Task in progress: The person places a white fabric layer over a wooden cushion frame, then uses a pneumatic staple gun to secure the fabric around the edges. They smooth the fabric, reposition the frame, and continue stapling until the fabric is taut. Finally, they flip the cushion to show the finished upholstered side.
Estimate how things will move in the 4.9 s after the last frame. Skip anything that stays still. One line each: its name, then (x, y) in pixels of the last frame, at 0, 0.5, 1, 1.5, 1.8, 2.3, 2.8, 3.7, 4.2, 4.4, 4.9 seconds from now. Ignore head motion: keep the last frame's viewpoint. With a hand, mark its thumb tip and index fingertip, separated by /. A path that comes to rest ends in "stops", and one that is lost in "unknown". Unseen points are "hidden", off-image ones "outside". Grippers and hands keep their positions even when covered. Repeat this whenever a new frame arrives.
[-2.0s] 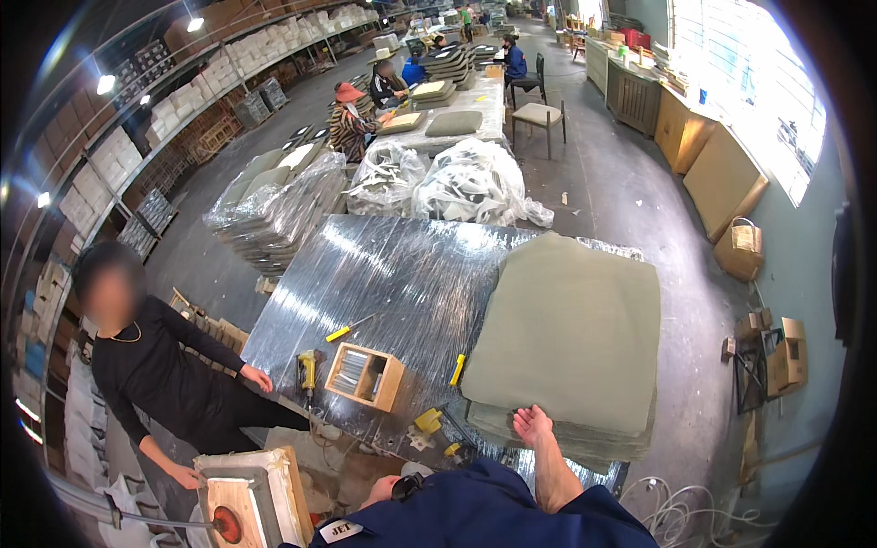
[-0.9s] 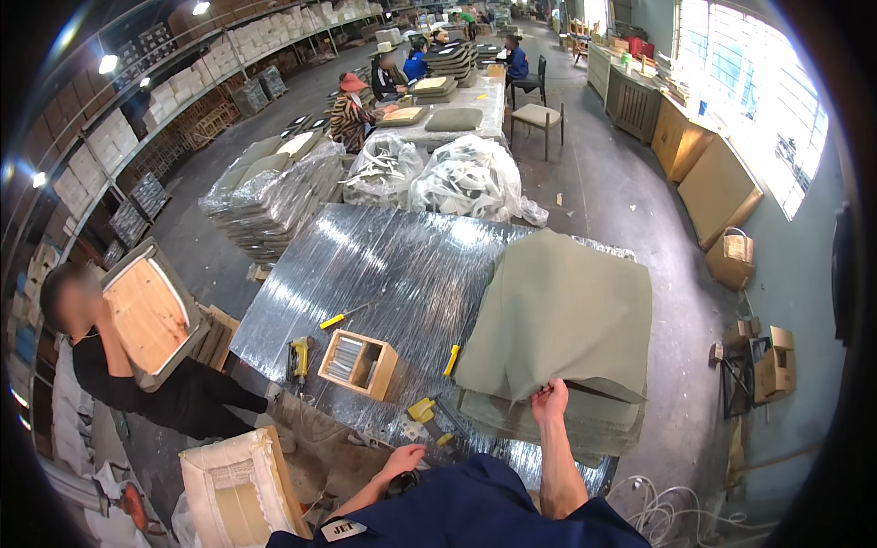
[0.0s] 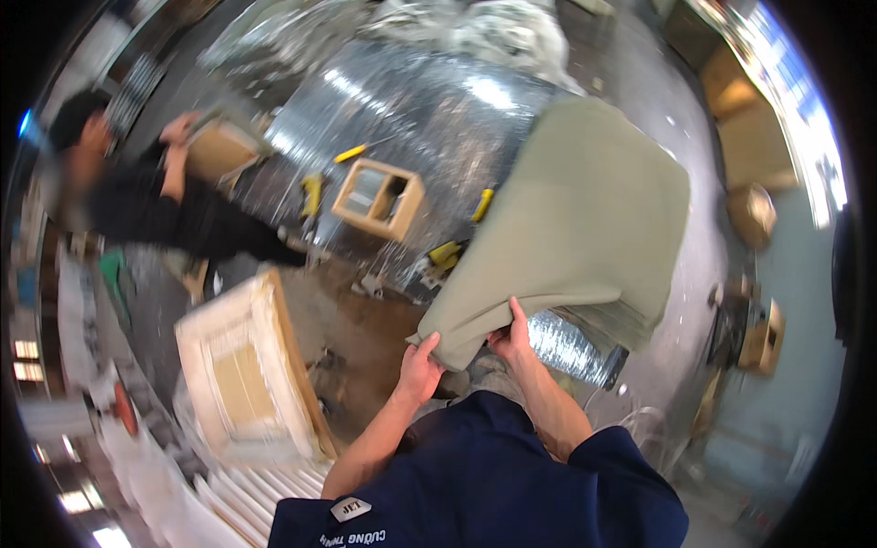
olive green fabric sheet: (569, 233) (391, 392) (372, 402) (384, 380) (377, 319) (215, 338) (149, 336) (231, 379) (204, 379) (153, 395) (227, 373)
left hand: (435, 335)/(444, 323) (339, 443)/(347, 430) (331, 453)/(336, 442) (328, 438)/(335, 434) (292, 333)/(307, 330) (175, 394)/(173, 375) (124, 376)/(125, 365) (239, 462)/(246, 462) (183, 440)/(181, 437) (143, 435)/(140, 433) (227, 449)/(233, 446)
right hand: (514, 298)/(496, 300) (437, 330)/(431, 332) (422, 355)/(421, 352) (435, 304)/(431, 304) (471, 282)/(464, 275) (308, 352)/(302, 342) (179, 229)/(179, 212) (288, 317)/(295, 295) (215, 273)/(214, 274) (162, 255)/(161, 251) (292, 313)/(296, 313)

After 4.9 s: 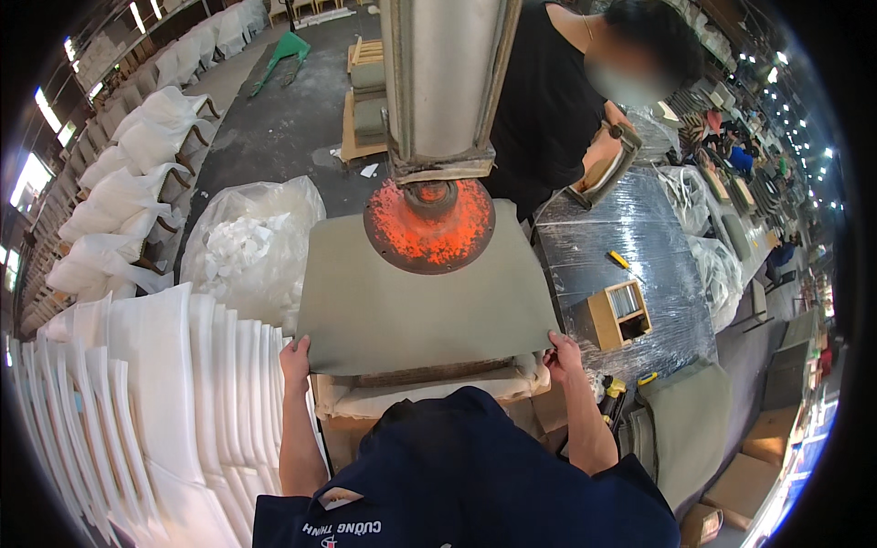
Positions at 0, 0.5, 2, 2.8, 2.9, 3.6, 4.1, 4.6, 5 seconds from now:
olive green fabric sheet: (425, 295) (423, 314) stops
left hand: (304, 336)/(308, 338) (309, 375)/(313, 378) (311, 419)/(318, 420) (352, 412)/(358, 412) (352, 412)/(356, 411) (348, 423)/(347, 416) (298, 406)/(288, 401) (302, 376)/(305, 388) (300, 383)/(305, 395)
right hand: (551, 331)/(553, 334) (548, 357)/(549, 363) (554, 381)/(554, 385) (528, 390)/(526, 393) (526, 390)/(524, 392) (518, 403)/(518, 398) (560, 386)/(561, 386) (551, 366)/(548, 372) (550, 369)/(544, 373)

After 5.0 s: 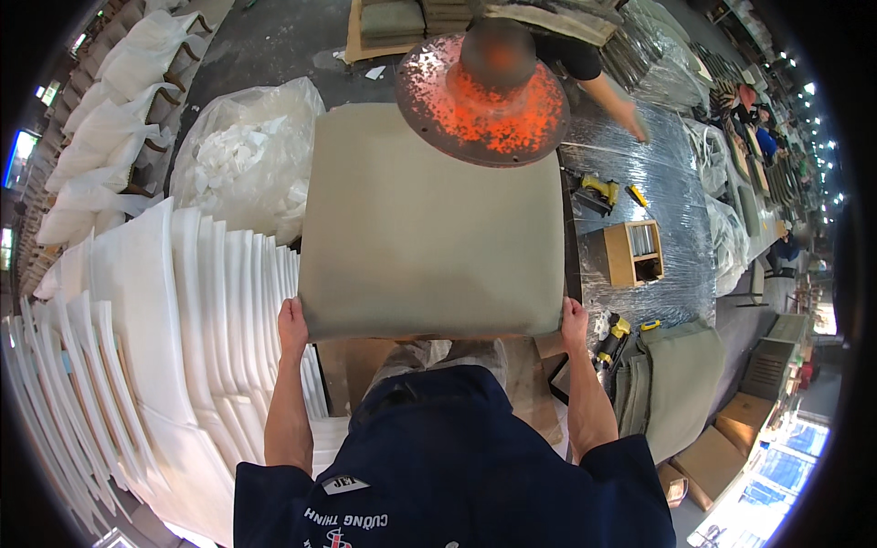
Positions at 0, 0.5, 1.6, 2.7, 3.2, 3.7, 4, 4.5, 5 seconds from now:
left hand: (295, 298)/(300, 311) (296, 306)/(303, 313) (364, 333)/(370, 333) (336, 331)/(334, 326) (315, 330)/(315, 327) (287, 299)/(287, 295) (296, 294)/(301, 304) (299, 297)/(305, 309) (303, 289)/(288, 272)
right hand: (565, 298)/(557, 301) (569, 298)/(557, 301) (508, 330)/(506, 335) (523, 338)/(519, 340) (550, 340)/(552, 347) (572, 307)/(578, 300) (568, 301)/(567, 307) (569, 306)/(562, 315) (567, 295)/(586, 281)

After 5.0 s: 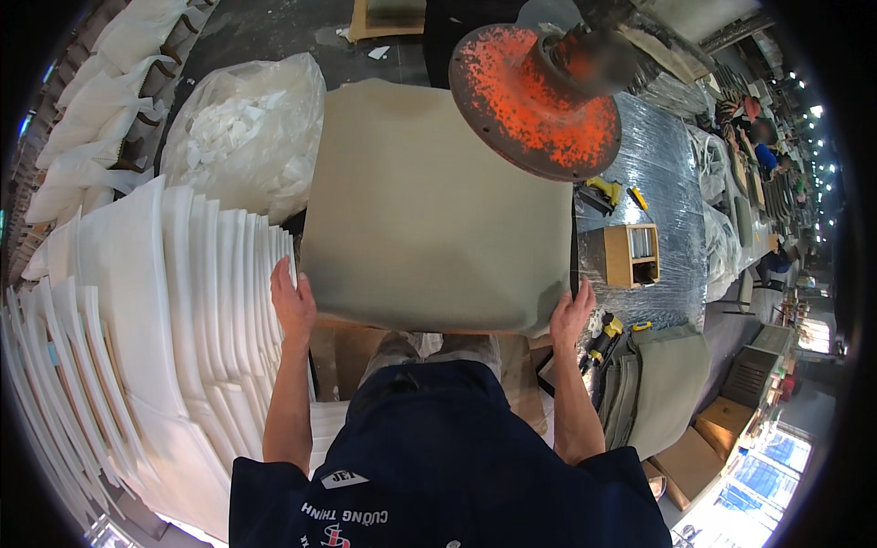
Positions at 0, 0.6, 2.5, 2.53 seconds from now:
left hand: (300, 276)/(285, 257) (325, 268)/(304, 252) (532, 445)/(532, 438) (527, 448)/(527, 441)
right hand: (568, 293)/(587, 280) (553, 282)/(573, 265) (367, 443)/(377, 445) (368, 444)/(378, 445)

